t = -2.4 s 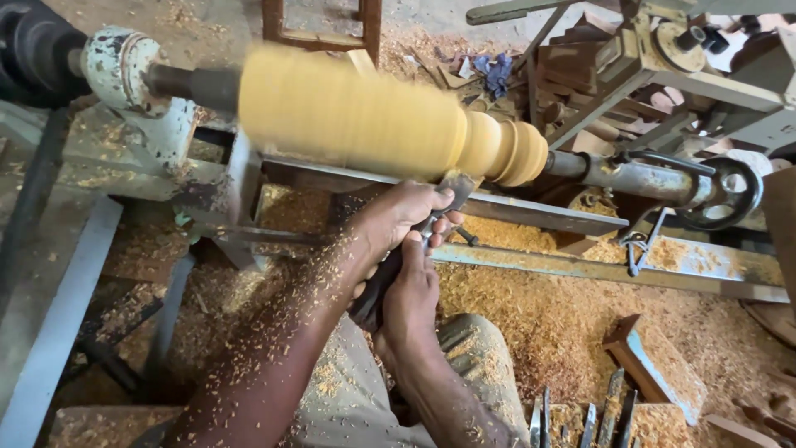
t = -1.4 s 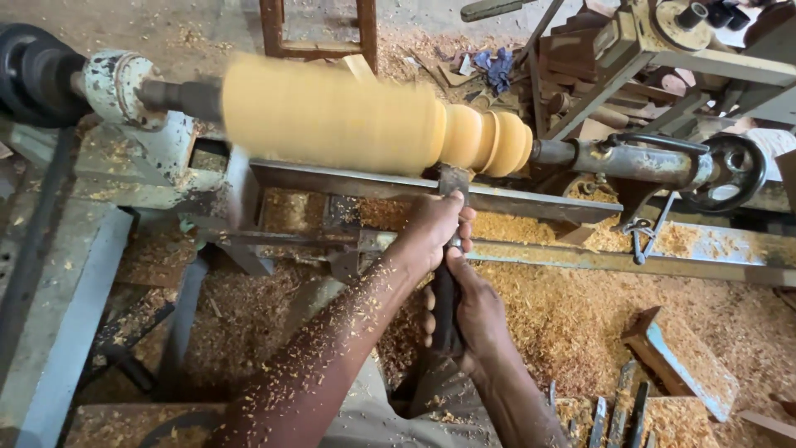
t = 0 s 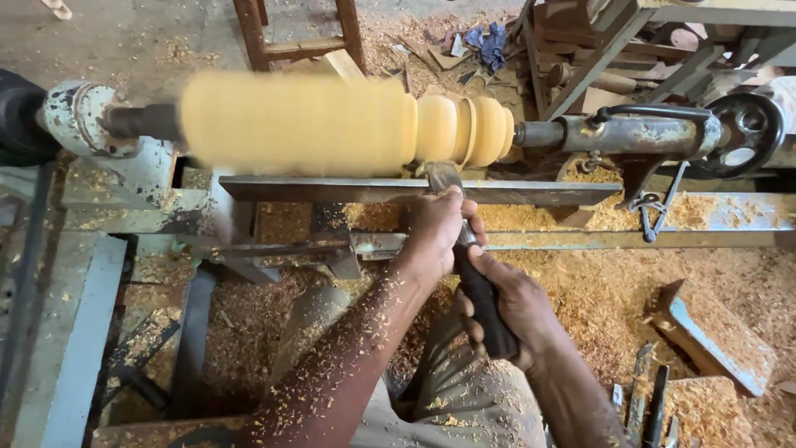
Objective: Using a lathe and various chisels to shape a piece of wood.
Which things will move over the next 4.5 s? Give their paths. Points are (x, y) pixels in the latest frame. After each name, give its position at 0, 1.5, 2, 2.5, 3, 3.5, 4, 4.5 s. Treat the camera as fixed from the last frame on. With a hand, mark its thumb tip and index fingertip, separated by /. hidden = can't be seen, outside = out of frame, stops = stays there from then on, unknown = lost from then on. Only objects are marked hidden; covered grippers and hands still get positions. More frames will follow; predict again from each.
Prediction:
wide chisel with black handle: (469, 255) (517, 245) (501, 250) (468, 250) (438, 250) (473, 251) (506, 245) (515, 242)
left hand: (455, 187)/(470, 207) (482, 193)/(493, 205) (472, 193)/(484, 206) (452, 196)/(462, 204) (441, 187)/(450, 206) (457, 188)/(467, 203) (474, 190)/(483, 203) (482, 187)/(488, 197)
right hand: (477, 250)/(462, 273) (538, 245)/(532, 273) (515, 251)/(508, 275) (474, 255)/(461, 259) (441, 256)/(424, 271) (490, 256)/(476, 275) (526, 247)/(514, 270) (537, 247)/(531, 273)

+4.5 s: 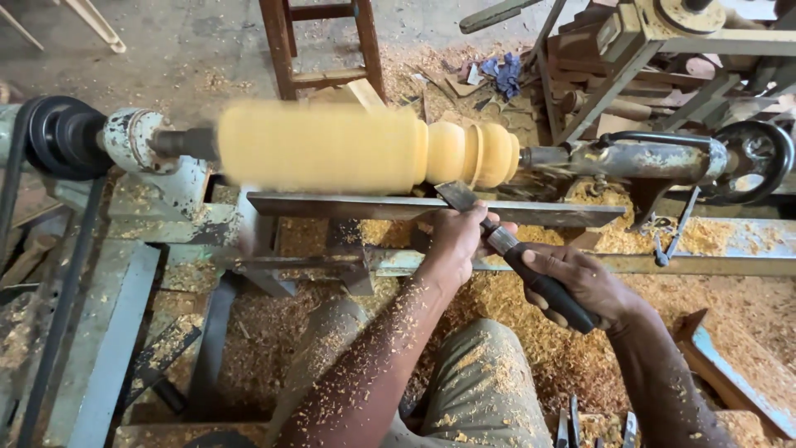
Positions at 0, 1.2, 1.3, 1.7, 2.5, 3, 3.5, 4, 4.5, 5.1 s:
wide chisel with black handle: (512, 251) (472, 275) (455, 277) (438, 270) (457, 277) (482, 257) (489, 225) (502, 222) (531, 247) (526, 246)
left hand: (481, 201)/(487, 210) (459, 209)/(469, 216) (444, 204)/(455, 212) (438, 201)/(443, 213) (421, 205)/(438, 212) (425, 204)/(434, 205) (419, 200)/(429, 205) (432, 200)/(442, 212) (471, 209)/(472, 224) (470, 202)/(472, 222)
right hand: (531, 255)/(528, 281) (480, 283)/(465, 283) (457, 281)/(442, 288) (434, 274)/(422, 287) (452, 298)/(464, 252) (474, 273)/(475, 232) (499, 244)/(484, 211) (509, 240)/(491, 204) (530, 262)/(528, 224) (524, 262)/(524, 224)

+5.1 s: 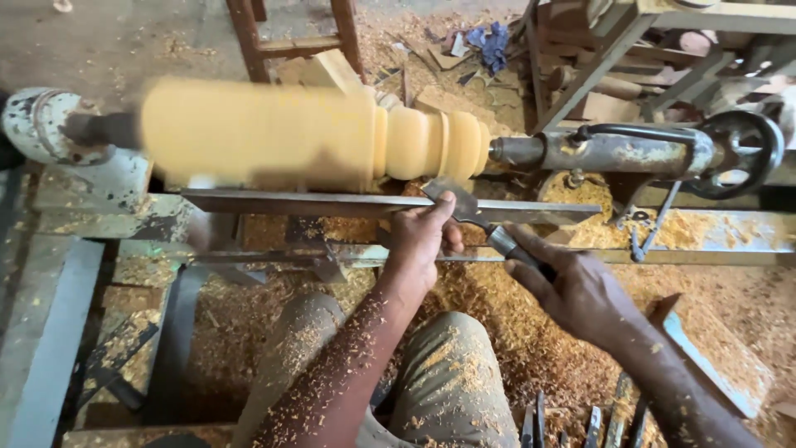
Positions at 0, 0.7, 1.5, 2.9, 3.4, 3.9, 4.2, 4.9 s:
wide chisel with black handle: (511, 249) (481, 262) (521, 247) (483, 268) (457, 267) (425, 247) (417, 238) (408, 235)
left hand: (453, 196)/(454, 218) (442, 188)/(444, 207) (458, 193)/(460, 210) (476, 189)/(489, 209) (471, 191)/(479, 210) (461, 178)/(466, 199) (461, 173)/(467, 187) (454, 180)/(467, 172)
right hand: (508, 269)/(510, 224) (476, 280)/(492, 232) (521, 272)/(519, 229) (484, 256)/(471, 288) (453, 255)/(432, 285) (423, 237)/(400, 260) (416, 220)/(387, 229) (406, 221)/(380, 236)

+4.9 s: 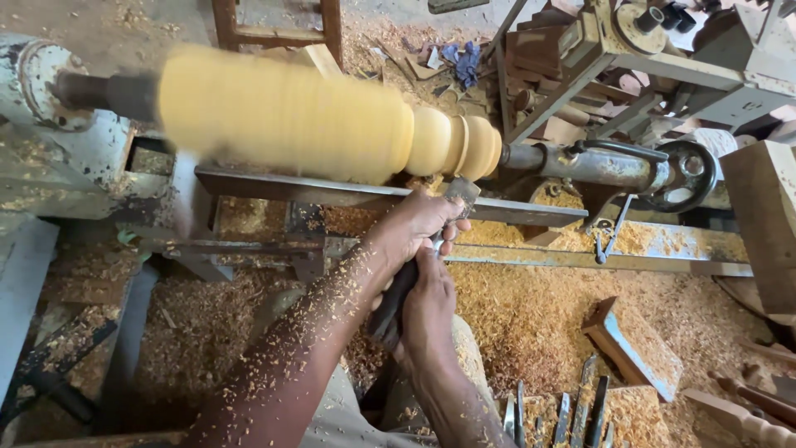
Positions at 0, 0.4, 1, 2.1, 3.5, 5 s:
wide chisel with black handle: (419, 258) (441, 270) (497, 290) (569, 268) (572, 277) (543, 283)
left hand: (460, 205)/(470, 199) (469, 209)/(470, 220) (484, 215)/(492, 235) (500, 222)/(498, 238) (505, 224)/(512, 249) (506, 217)/(502, 222)
right hand: (427, 246)/(402, 259) (450, 261)/(426, 280) (497, 277)/(483, 299) (559, 283)/(546, 242) (554, 293)/(542, 247) (524, 299)/(532, 261)

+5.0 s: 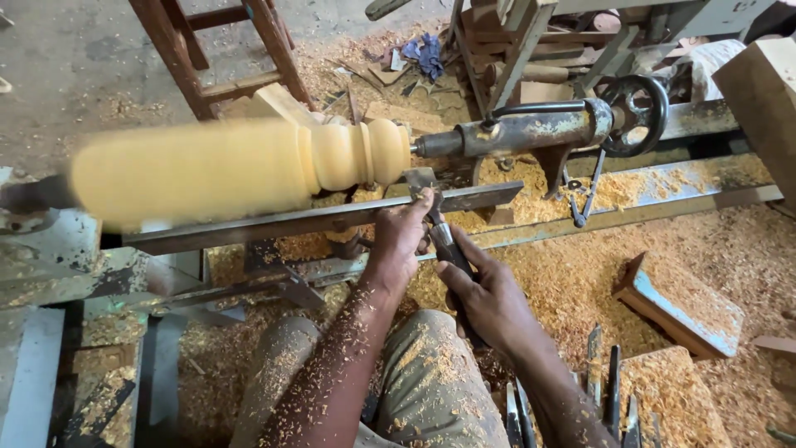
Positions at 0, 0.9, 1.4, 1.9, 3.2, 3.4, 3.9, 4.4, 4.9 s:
wide chisel with black handle: (448, 249) outside outside outside stops
long flat steel chisel: (573, 410) (573, 410) (573, 410) outside (581, 377) (491, 390) (448, 337) (452, 314) (457, 304)
right hand: (440, 270)/(454, 230) outside outside outside outside/(700, 447) outside/(546, 435) (463, 405)/(467, 348) (463, 373)/(462, 325) (473, 370)/(468, 329)

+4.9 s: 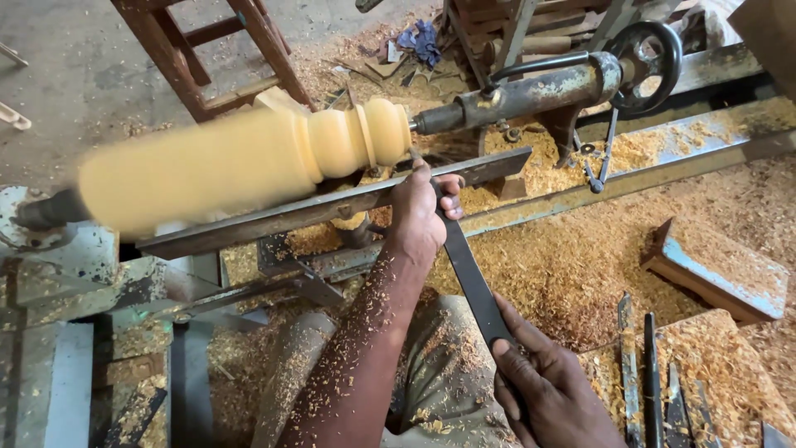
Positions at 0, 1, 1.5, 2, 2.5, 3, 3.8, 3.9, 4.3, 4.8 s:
long flat steel chisel: (473, 284) (418, 315) (412, 316) (415, 316) (448, 302) (425, 307) (397, 310) (398, 312) (421, 307) (433, 302)
left hand: (417, 158)/(448, 175) (381, 167)/(394, 167) (381, 160)/(405, 182) (382, 166)/(402, 175) (365, 162)/(397, 173) (375, 160)/(395, 168) (376, 157)/(394, 163) (375, 157)/(392, 162) (369, 163)/(388, 169) (371, 159)/(396, 173)
right hand: (497, 350)/(488, 308) (412, 379)/(421, 325) (398, 383)/(411, 325) (399, 385)/(416, 328) (451, 359)/(443, 309) (420, 370)/(426, 319) (377, 383)/(395, 322) (379, 381)/(395, 324) (414, 373)/(420, 318) (439, 368)/(435, 314)

